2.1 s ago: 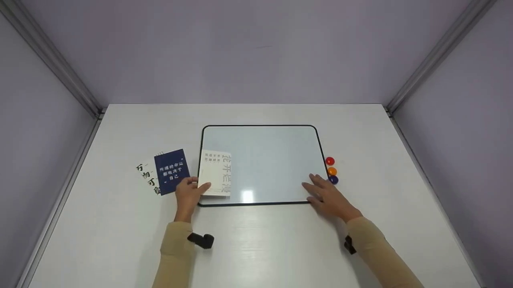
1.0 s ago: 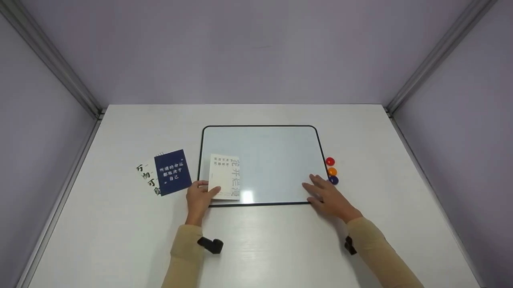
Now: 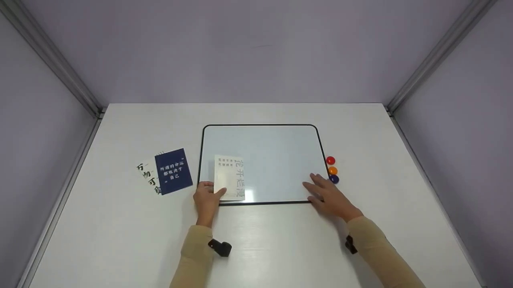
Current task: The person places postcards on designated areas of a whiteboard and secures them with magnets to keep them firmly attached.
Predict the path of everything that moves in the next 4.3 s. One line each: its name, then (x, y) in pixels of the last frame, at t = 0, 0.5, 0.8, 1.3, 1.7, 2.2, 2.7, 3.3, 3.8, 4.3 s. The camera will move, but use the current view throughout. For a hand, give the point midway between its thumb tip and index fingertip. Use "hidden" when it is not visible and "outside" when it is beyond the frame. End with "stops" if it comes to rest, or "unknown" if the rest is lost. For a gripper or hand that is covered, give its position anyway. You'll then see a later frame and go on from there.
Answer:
left hand: (221, 185) (222, 185) (222, 186) (222, 187) (222, 187) (225, 181) (235, 187) (238, 192) (238, 194) unknown

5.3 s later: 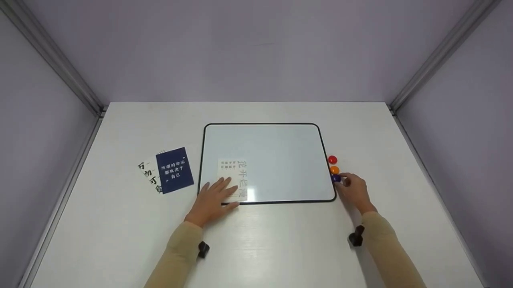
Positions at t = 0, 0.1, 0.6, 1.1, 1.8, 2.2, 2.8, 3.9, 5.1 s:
round blue magnet: (336, 178) (337, 178) (338, 177) (331, 175) (319, 172) (311, 171) (298, 167) (277, 166) (259, 159)
right hand: (338, 178) (338, 178) (339, 177) (332, 175) (320, 172) (311, 172) (299, 168) (278, 166) (261, 159)

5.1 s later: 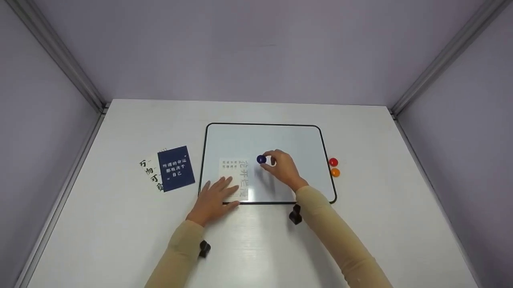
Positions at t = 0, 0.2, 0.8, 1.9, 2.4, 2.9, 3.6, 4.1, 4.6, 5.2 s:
round blue magnet: (261, 159) (258, 159) (248, 160) (237, 157) stops
right hand: (262, 160) (259, 159) (250, 159) (239, 157) (239, 157) (238, 157) (237, 154) (237, 155) (238, 156) (241, 160)

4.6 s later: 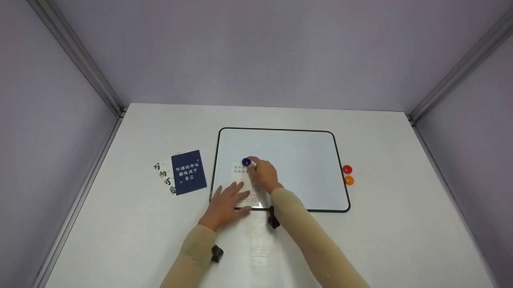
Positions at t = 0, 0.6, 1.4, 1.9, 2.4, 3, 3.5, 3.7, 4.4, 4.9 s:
left hand: (251, 198) (252, 195) (248, 189) (242, 188) (237, 185) (231, 185) (224, 186) (221, 186) (216, 185) (203, 181)
right hand: (250, 161) (253, 165) (266, 169) (277, 172) (290, 177) (304, 186) (314, 192) (317, 195) (320, 200) (321, 200)

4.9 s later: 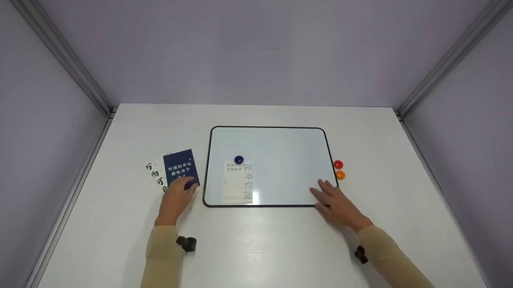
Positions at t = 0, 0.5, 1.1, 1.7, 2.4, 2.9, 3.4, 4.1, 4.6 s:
left hand: (196, 180) (186, 179) (172, 179) (173, 182) (173, 184) (173, 181) (175, 180) (177, 178) (180, 178)

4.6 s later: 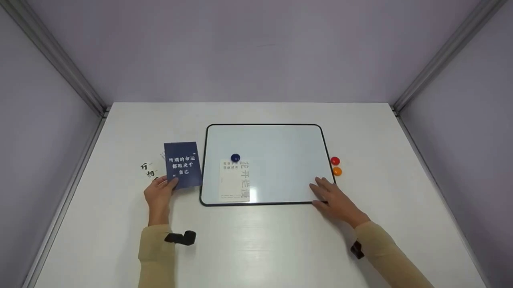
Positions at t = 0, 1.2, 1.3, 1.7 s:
navy postcard with white characters: (183, 165) (196, 166) (198, 166) (202, 165)
left hand: (176, 177) (189, 178) (190, 178) (194, 177)

